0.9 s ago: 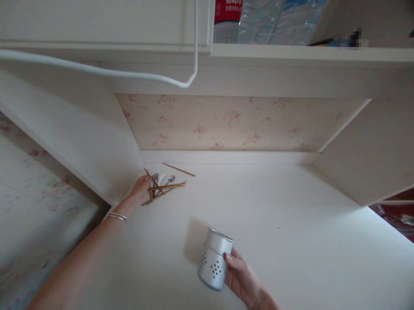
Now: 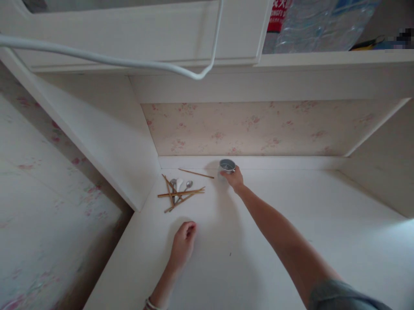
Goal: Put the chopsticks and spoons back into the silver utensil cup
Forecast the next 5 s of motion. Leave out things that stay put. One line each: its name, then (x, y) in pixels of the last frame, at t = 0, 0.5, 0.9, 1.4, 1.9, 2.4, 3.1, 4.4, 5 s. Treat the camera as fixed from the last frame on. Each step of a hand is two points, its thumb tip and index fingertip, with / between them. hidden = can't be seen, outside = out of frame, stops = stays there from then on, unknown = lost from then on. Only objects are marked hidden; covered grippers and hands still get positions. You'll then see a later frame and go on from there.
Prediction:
silver utensil cup: (226, 171) (203, 178) (216, 173) stops
left hand: (197, 227)/(198, 227) (197, 223)/(200, 224) (196, 223)/(200, 224) (200, 225)/(203, 225) (235, 237)/(240, 240) (234, 238)/(239, 244) (234, 238)/(239, 245) (233, 238)/(238, 245) (196, 190)/(192, 184)
right hand: (221, 173)/(230, 166) (201, 182)/(206, 172) (212, 177)/(219, 168) (227, 198)/(231, 194) (239, 236)/(239, 249) (237, 237)/(238, 250) stops

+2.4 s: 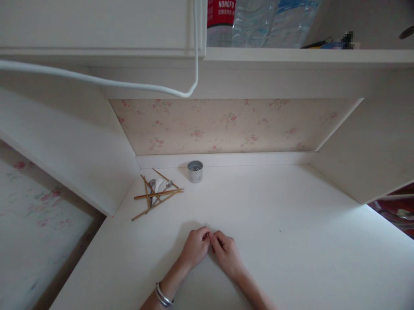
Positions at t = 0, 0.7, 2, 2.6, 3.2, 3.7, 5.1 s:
silver utensil cup: (195, 171) (195, 171) (195, 171) (195, 171) (195, 171) (195, 171) (200, 182)
wooden chopstick: (158, 195) (158, 195) (158, 195) (159, 195) (160, 192) (166, 220) (171, 252)
wooden chopstick: (159, 194) (159, 194) (159, 194) (161, 194) (162, 191) (168, 219) (173, 251)
wooden chopstick: (156, 205) (156, 205) (156, 205) (155, 206) (160, 201) (154, 235) (159, 270)
wooden chopstick: (166, 179) (166, 179) (166, 179) (166, 179) (166, 178) (174, 198) (183, 221)
left hand: (209, 236)/(213, 242) (209, 236)/(214, 242) (208, 236)/(212, 243) (172, 191)/(170, 184) (176, 185)/(172, 182) (181, 210)/(178, 202) (196, 272)/(202, 267)
right hand: (211, 235)/(212, 248) (211, 235)/(211, 247) (210, 236)/(210, 247) (209, 237)/(211, 249) (209, 234)/(211, 246) (209, 237)/(210, 246) (204, 183)/(203, 181)

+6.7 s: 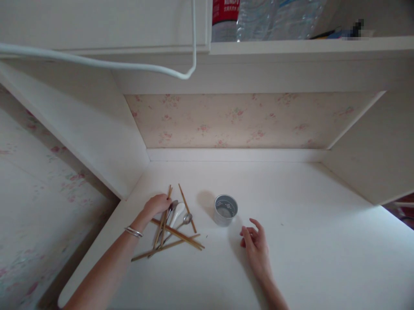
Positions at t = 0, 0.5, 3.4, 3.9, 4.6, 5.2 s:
dark brown wooden chopstick: (166, 215) (166, 198) (226, 189) (226, 189) (226, 189) (229, 192)
light wooden chopstick: (160, 222) (160, 222) (193, 197) (237, 187) (250, 181) (227, 191)
left hand: (171, 199)/(167, 204) (169, 186)/(167, 194) (220, 243)/(221, 238) (234, 225)/(215, 200) (232, 224)/(223, 202) (230, 225)/(222, 201)
right hand: (245, 228)/(249, 220) (244, 227)/(249, 219) (188, 204)/(200, 183) (236, 182)/(233, 183) (247, 183)/(245, 181) (229, 190)/(226, 197)

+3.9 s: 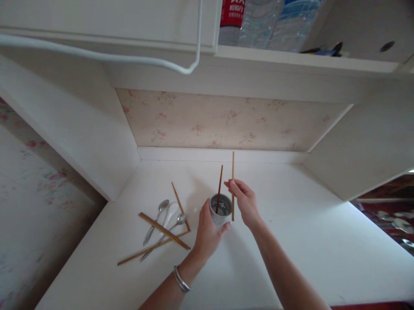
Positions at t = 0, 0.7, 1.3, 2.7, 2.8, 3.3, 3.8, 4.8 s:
silver utensil cup: (221, 210) (221, 211) (220, 211) (223, 213) (223, 213) (223, 212) (223, 212) (229, 211)
light wooden chopstick: (233, 186) (245, 180) (222, 190) stops
wooden chopstick: (165, 232) (165, 232) (165, 232) (166, 232) (168, 230) (179, 203) (192, 171) (223, 189)
left hand: (228, 223)/(210, 199) (227, 222)/(218, 201) (225, 223)/(216, 200) (161, 229)/(167, 228) (164, 228)/(168, 228) (170, 212)/(173, 211) (194, 181)/(194, 176) (223, 200)/(224, 193)
right hand: (232, 181)/(229, 182) (243, 182)/(240, 180) (225, 189)/(220, 196) (219, 220)/(227, 202) (219, 220)/(227, 202) stops

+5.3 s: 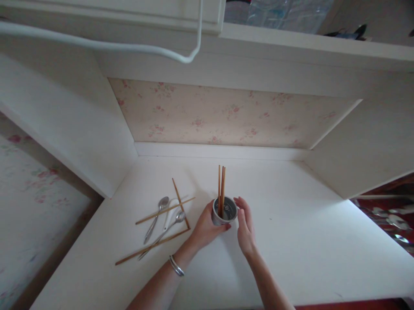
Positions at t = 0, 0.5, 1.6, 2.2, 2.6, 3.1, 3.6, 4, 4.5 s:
wooden chopstick: (165, 210) (165, 210) (228, 184) (226, 196) (224, 196) hidden hidden hidden hidden
wooden chopstick: (153, 246) (153, 246) (153, 246) (153, 246) (153, 246) (153, 246) (161, 241) (168, 235) (205, 172)
left hand: (234, 227)/(225, 200) (231, 234)/(223, 205) (229, 235)/(223, 203) (230, 236)/(224, 204) (229, 236)/(225, 205) (227, 230)/(223, 208) (161, 243)/(163, 243) (170, 234)/(171, 236) (205, 172)/(205, 172)
right hand: (240, 210)/(238, 199) (161, 227)/(159, 216) (230, 185)/(235, 179) (228, 192)/(223, 196) (228, 197)/(222, 193) (218, 227)/(227, 202) stops

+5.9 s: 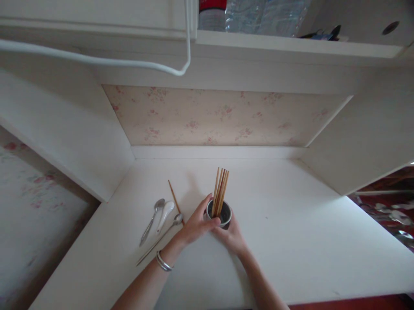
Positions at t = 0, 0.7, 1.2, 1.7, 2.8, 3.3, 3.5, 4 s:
silver utensil cup: (219, 214) (220, 216) (217, 216) (204, 215) (210, 214) (213, 211) stops
wooden chopstick: (177, 203) (171, 201) (178, 198) (200, 168) (214, 193) hidden hidden hidden
long thin metal spoon: (161, 238) (161, 238) (161, 238) (161, 238) (161, 238) (161, 238) (160, 238) (170, 230)
left hand: (219, 219)/(213, 195) (209, 211)/(211, 204) (211, 221)/(213, 207) (215, 225)/(211, 201) (217, 227)/(212, 202) (213, 229)/(210, 206) (184, 231)/(187, 224) (176, 228)/(178, 233)
right hand: (212, 225)/(218, 202) (173, 205)/(172, 204) (176, 200)/(178, 200) (193, 180)/(195, 169) (216, 197)/(213, 193) (206, 220)/(217, 200) stops

